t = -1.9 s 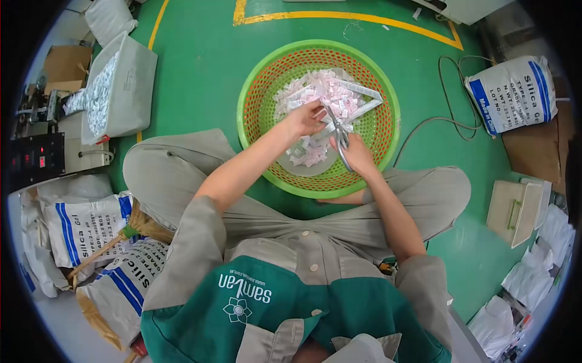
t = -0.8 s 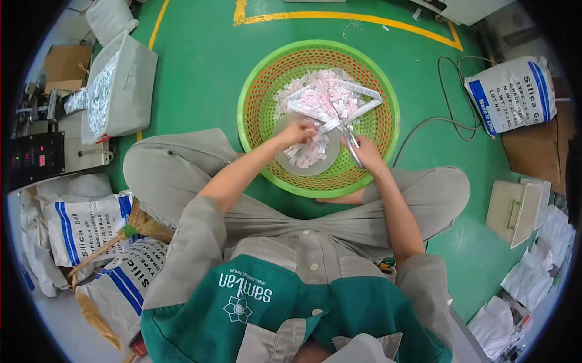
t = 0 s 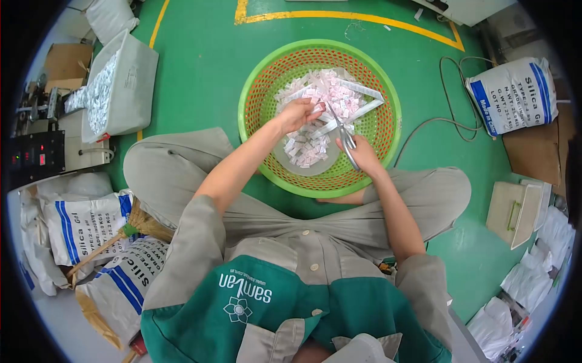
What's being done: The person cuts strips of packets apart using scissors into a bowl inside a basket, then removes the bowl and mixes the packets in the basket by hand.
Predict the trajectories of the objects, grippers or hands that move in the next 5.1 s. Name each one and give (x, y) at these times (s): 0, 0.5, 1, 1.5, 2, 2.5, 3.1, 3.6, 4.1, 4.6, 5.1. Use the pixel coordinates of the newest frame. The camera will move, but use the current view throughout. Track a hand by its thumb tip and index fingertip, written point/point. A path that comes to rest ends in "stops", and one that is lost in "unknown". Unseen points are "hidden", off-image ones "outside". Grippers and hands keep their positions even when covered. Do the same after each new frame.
handful of small pink-white packets: hidden hidden hidden (302, 129) (311, 137) (318, 111) (322, 118) (320, 116) (323, 118) (317, 111) (328, 115)
left hand: (315, 102)/(320, 102) (323, 108)/(326, 107) (321, 110)/(319, 109) (304, 159)/(320, 132) (314, 142)/(314, 139) (325, 112)/(324, 112) (325, 109)/(328, 112) (322, 110)/(324, 109) (325, 109)/(328, 108) (316, 101)/(318, 101) (326, 109)/(330, 107)

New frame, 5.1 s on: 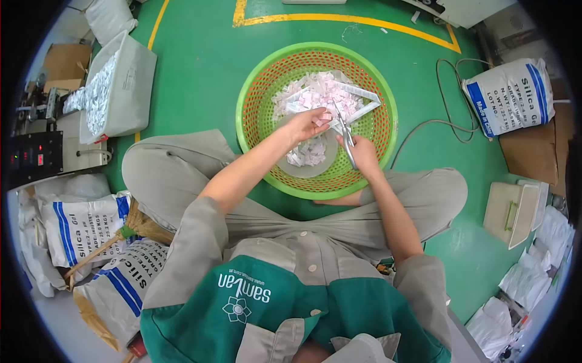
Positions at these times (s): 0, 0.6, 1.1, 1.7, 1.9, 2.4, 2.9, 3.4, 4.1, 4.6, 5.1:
metal scissors: (346, 133) (345, 133) (341, 137) (344, 135) (346, 135) (336, 142) (345, 136) stops
handful of small pink-white packets: hidden hidden hidden (291, 145) (303, 137) (312, 122) (309, 116) (316, 117) (317, 112) (321, 114) (323, 117)
left hand: (323, 111)/(327, 109) (321, 111)/(321, 103) (324, 113)/(321, 112) (302, 159)/(302, 149) (305, 150)/(305, 145) (316, 129)/(315, 127) (312, 107)/(313, 110) (322, 107)/(320, 108) (316, 103)/(320, 102) (319, 106)/(322, 103) (322, 110)/(323, 108)
right hand: (336, 139)/(350, 148) (337, 139)/(351, 148) (333, 143)/(347, 152) (336, 140)/(350, 148) (338, 139)/(350, 148) (332, 151)/(347, 149) (338, 140)/(348, 148) stops

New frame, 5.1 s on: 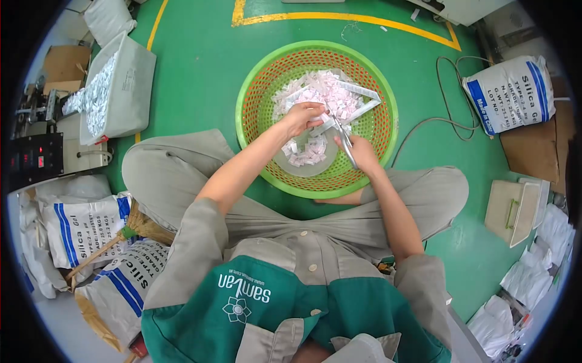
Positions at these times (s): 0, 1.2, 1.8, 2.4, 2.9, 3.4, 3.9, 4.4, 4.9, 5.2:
handful of small pink-white packets: hidden hidden hidden (305, 141) (312, 117) (313, 112) (316, 114) (313, 113) (320, 118) (312, 115)
left hand: (322, 109)/(323, 107) (316, 101)/(319, 100) (325, 112)/(322, 111) (302, 148)/(306, 143) (314, 110)/(315, 106) (315, 100)/(320, 100) (319, 103)/(320, 102) (317, 101)/(321, 101) (324, 110)/(327, 110) (317, 110)/(319, 104)

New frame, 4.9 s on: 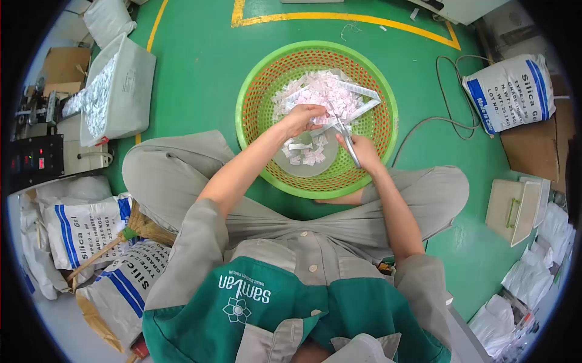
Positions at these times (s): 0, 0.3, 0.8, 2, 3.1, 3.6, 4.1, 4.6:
left hand: (323, 110)/(326, 110) (317, 110)/(319, 104) (318, 107)/(317, 102) (320, 106)/(318, 101) (318, 145)/(314, 131) (324, 115)/(325, 118) (307, 86)/(307, 72) (317, 90)/(317, 84)

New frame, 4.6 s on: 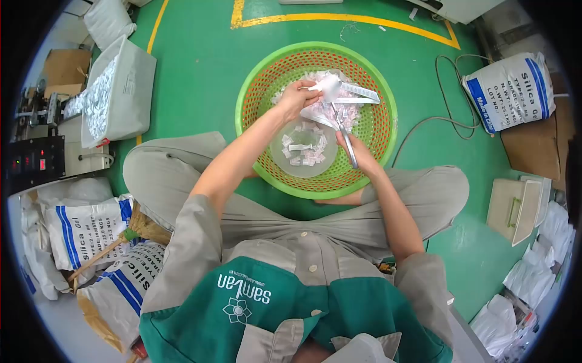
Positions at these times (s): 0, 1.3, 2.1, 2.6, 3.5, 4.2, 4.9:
handful of small pink-white packets: hidden hidden hidden hidden hidden (312, 152) (314, 121)
left hand: (316, 91)/(316, 85) (312, 134)/(311, 135) (309, 99)/(307, 98) (318, 104)/(317, 102) (324, 104)/(322, 109) (306, 164)/(314, 153) (319, 116)/(318, 122)
right hand: (337, 133)/(340, 145) (338, 138)/(351, 146) (336, 137)/(342, 151) (335, 136)/(340, 153) (333, 136)/(340, 149) (338, 133)/(345, 146) (332, 146)/(347, 143)

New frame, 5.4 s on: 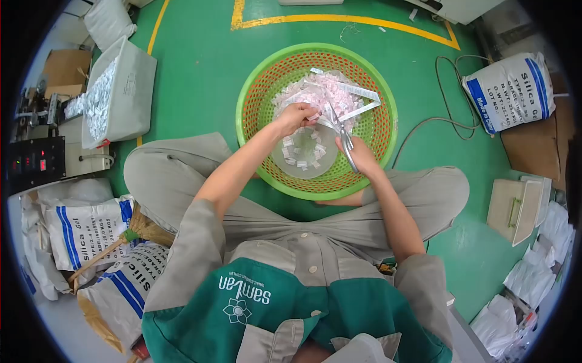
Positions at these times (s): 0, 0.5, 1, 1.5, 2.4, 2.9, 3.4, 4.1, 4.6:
handful of small pink-white packets: (288, 150) (288, 150) (288, 150) (292, 145) (310, 113) (314, 113) (321, 112) (319, 108) (322, 118)
left hand: (317, 109)/(316, 112) (317, 104)/(322, 104) (310, 108)/(306, 89) (293, 164)/(293, 143) (314, 103)/(313, 102) (315, 104)/(319, 105) (320, 106)/(324, 106) (315, 110)/(318, 104) (323, 119)/(322, 118)

